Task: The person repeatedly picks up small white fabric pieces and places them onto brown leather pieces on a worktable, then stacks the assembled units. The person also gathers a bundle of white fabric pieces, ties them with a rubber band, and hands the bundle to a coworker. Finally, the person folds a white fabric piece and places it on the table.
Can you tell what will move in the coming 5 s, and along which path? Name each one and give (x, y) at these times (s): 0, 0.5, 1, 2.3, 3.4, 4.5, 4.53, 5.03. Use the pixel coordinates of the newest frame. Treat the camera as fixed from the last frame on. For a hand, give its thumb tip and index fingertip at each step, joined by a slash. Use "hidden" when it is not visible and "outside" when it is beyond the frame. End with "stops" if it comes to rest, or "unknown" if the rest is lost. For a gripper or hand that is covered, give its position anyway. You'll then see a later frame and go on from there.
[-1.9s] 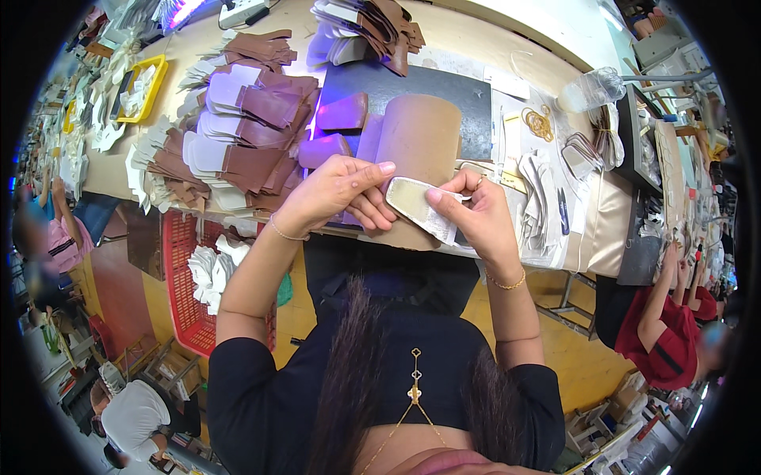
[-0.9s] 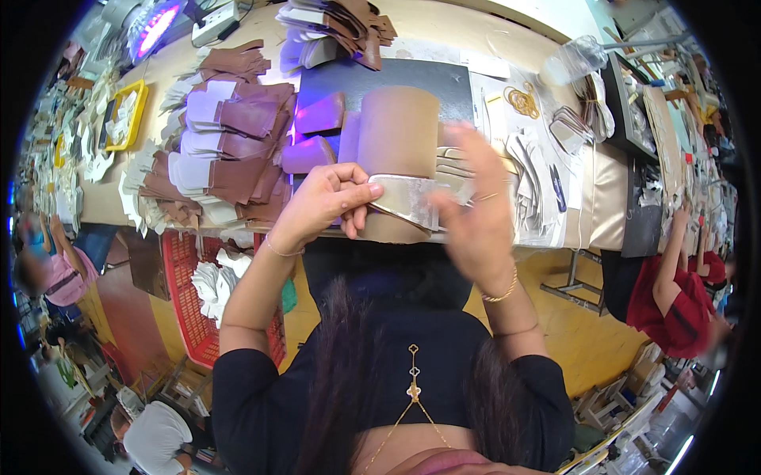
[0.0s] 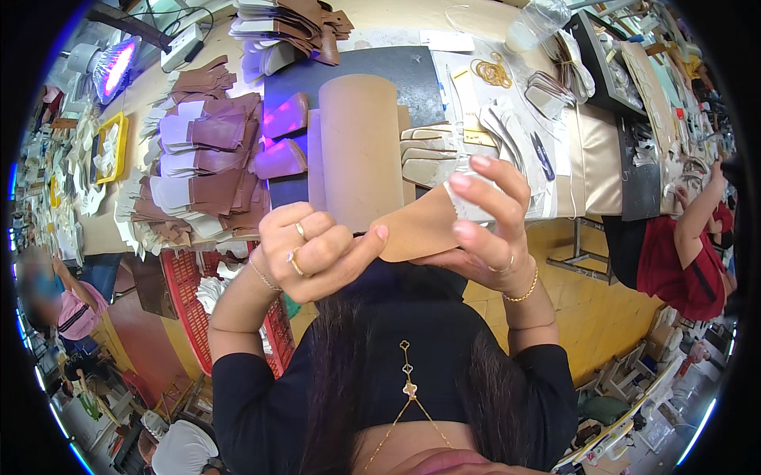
white-lined brown leather piece: (426, 223) (422, 175) hidden hidden hidden hidden hidden hidden
stack of beige-lined leather pieces: (438, 152) (438, 152) (418, 160) (592, 152) (629, 153) (582, 142) (579, 136) (471, 4)
stack of brown and white leather pieces: (548, 95) (548, 95) (548, 95) (551, 92) (557, 88) (572, 121) (569, 116) (514, 25)
left hand: (352, 237)/(376, 233) (370, 220)/(359, 190) (347, 176)/(343, 145) (533, 105)/(539, 67) (540, 104)/(541, 77) (573, 161)/(555, 105) (570, 155)/(549, 101) outside/(489, 13)
right hand: (422, 249)/(442, 217) (432, 188)/(435, 165) (420, 187)/(417, 133) (577, 157)/(589, 142) (609, 150)/(615, 147) (566, 142)/(572, 119) (562, 139)/(567, 115) (563, 93)/(561, 87)

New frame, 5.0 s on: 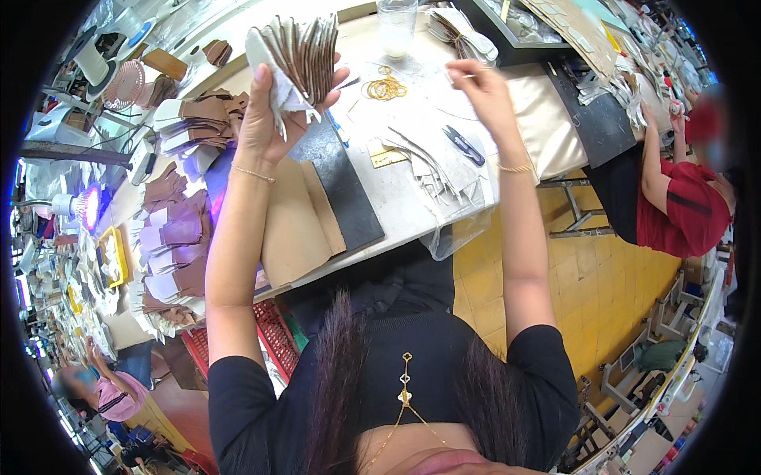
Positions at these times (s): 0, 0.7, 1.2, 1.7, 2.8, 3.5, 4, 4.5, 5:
stack of beige-lined leather pieces: (279, 65) (293, 68) (292, 71) (297, 78) (321, 78) (234, 119) (276, 219) (336, 286) (293, 261)
stack of brown and white leather pieces: (315, 59) (324, 65) (326, 71) (329, 76) (349, 70) hidden hidden hidden hidden
banded bundle of white and brown pieces: (464, 36) (464, 36) (464, 36) (457, 36) (450, 53) (293, 106) (333, 221) (383, 312) (348, 342)
yellow rubber band: hidden (389, 80) (390, 64) hidden hidden (467, 56) (389, 203) (430, 249) (261, 365)
left hand: (258, 60)/(321, 49) (284, 63)/(327, 66) (274, 67)/(330, 63) (278, 75)/(335, 70) (315, 81)/(357, 69) (213, 133)/(282, 94) (261, 241)/(329, 202) (338, 338)/(367, 251) (325, 335)/(385, 276)
right hand: (447, 74)/(447, 68) (391, 77)/(396, 76) (393, 51)/(391, 45) (465, 25)/(478, 25) (436, 56)/(452, 59) (445, 54)/(421, 33) (365, 231)/(369, 148) (409, 347)/(368, 198) (314, 414)/(289, 349)

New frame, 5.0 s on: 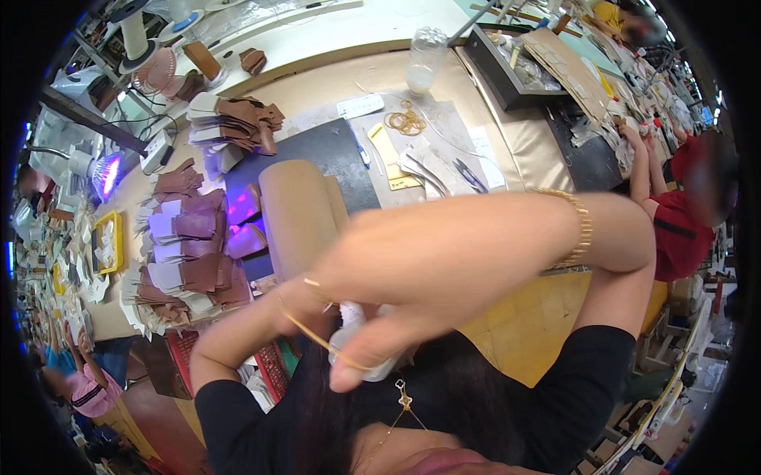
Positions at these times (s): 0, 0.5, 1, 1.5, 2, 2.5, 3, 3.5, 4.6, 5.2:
stack of beige-lined leather pieces: (324, 257) (288, 233) (283, 254) (312, 226) (388, 110) (356, 158) (358, 148) (359, 140) (426, 164) hidden
banded bundle of white and brown pieces: (369, 338) (355, 249) (341, 239) (374, 263) (415, 174) (395, 196) (355, 236) (378, 178) (421, 169) (478, 0)
yellow rubber band: (312, 332) (449, 251) (377, 297) (484, 260) (499, 175) (437, 183) (373, 194) (378, 168) (405, 162) outside
left hand: (359, 320)/(408, 278) (274, 264)/(340, 225) (276, 253)/(329, 207) (292, 282)/(338, 201) (376, 153)/(407, 108) (346, 195)/(378, 134) (388, 201)/(381, 169) (351, 162)/(353, 130) (389, 157)/(397, 156) (351, 115)/(350, 109)
right hand: (370, 376)/(337, 321) (577, 220)/(580, 236) (486, 228)/(428, 149) (507, 315)/(434, 169) (534, 148)/(479, 93) (470, 244)/(453, 113) (395, 259)/(362, 165) (423, 209)/(432, 206) (454, 177)/(450, 144) outside

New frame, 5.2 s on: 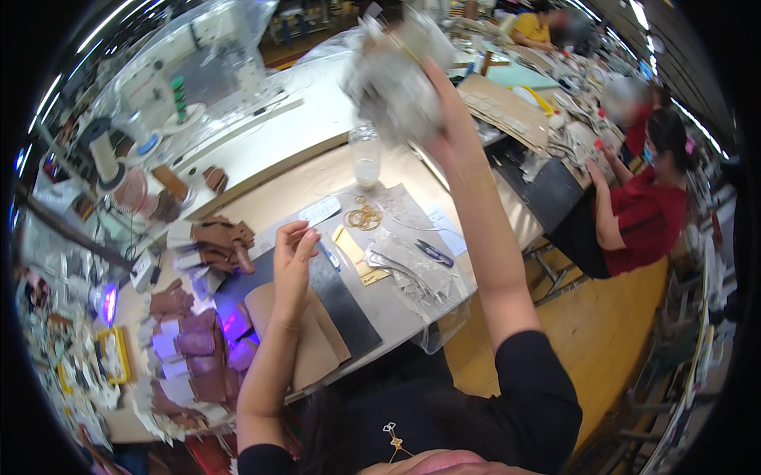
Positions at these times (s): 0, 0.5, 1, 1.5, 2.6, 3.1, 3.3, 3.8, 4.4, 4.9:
banded bundle of white and brown pieces: (398, 81) (360, 65) stops
brown cardboard half-tube form: (300, 335) (300, 335) (300, 335) (292, 310) (268, 198) stops
left hand: (310, 232)/(308, 224) (277, 299)/(260, 273) (295, 387)/(267, 356) (282, 364)/(260, 321) (253, 227)/(241, 192) (289, 264)/(266, 236) (318, 281)/(300, 253) (328, 285)/(314, 259) (327, 285)/(316, 262) (328, 285)/(320, 268)
right hand: (429, 65)/(404, 59) (445, 104)/(466, 101) (545, 125)/(558, 130) (525, 157)/(526, 148) (544, 183)/(547, 175) (549, 150)/(569, 142) (548, 145)/(568, 139) (542, 147)/(554, 143) (542, 161)/(551, 158) (540, 169)/(546, 166)

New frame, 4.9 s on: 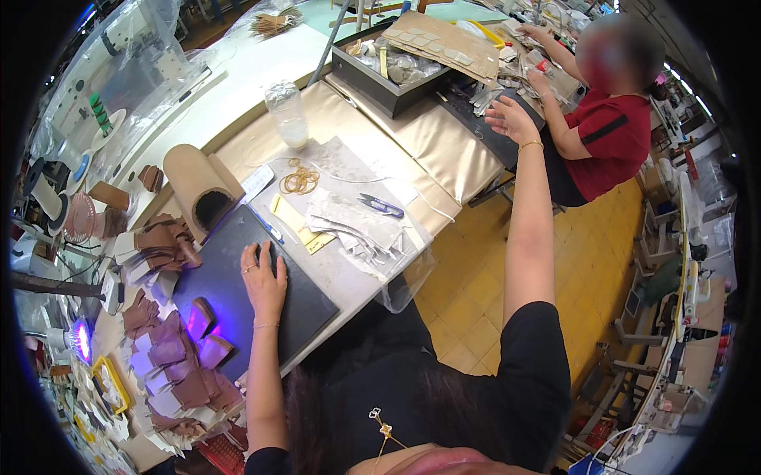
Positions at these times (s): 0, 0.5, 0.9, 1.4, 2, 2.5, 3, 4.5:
stack of white fabric pieces: hidden hidden (542, 80) (501, 131) (405, 175) (254, 294) (239, 319) (238, 274)
single white fabric piece: hidden hidden hidden hidden hidden (279, 284) (268, 310) hidden
left hand: (278, 260)/(266, 243) (278, 259)/(266, 245) (276, 259)/(265, 244) (276, 259)/(265, 244) (291, 261)/(277, 242) (272, 310)/(265, 290) (262, 336)/(249, 311) (256, 288)/(248, 283)
right hand: (492, 101)/(500, 98) (512, 95)/(509, 98) (554, 110)/(533, 122) (507, 134)/(505, 130) (413, 185)/(408, 167) (293, 310)/(287, 280) (284, 341)/(274, 304) (248, 150)/(254, 148)

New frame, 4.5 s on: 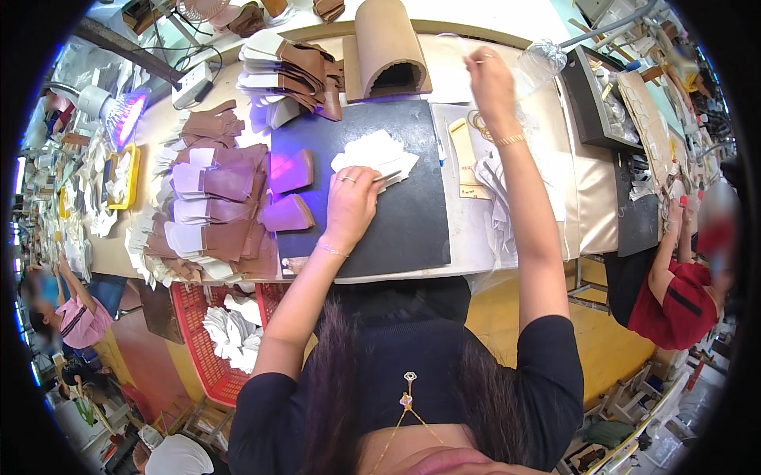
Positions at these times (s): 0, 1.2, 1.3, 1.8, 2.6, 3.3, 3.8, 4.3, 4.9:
single white fabric piece: hidden (385, 233) (386, 236) (387, 249) (387, 249) (387, 249) (388, 250) stops
thin white tape strip: (461, 50) (466, 247) (446, 221) (392, 283) (393, 268) (372, 235) (376, 235) (386, 237) (400, 239)
left hand: (379, 184)/(376, 174) (380, 249)/(390, 228) (384, 276)/(388, 255) (374, 280)/(382, 276) (375, 274)/(369, 252) (377, 265)/(380, 251) (379, 265)/(380, 251) (378, 265)/(378, 250) (378, 264)/(382, 236)
right hand: (469, 61)/(474, 64) (455, 229)/(452, 229) (445, 223)/(444, 223) (399, 285)/(401, 282) (402, 270)/(404, 264) (393, 243)/(386, 236) (399, 244)/(389, 237) (407, 246)/(405, 238) (423, 243)/(432, 245)

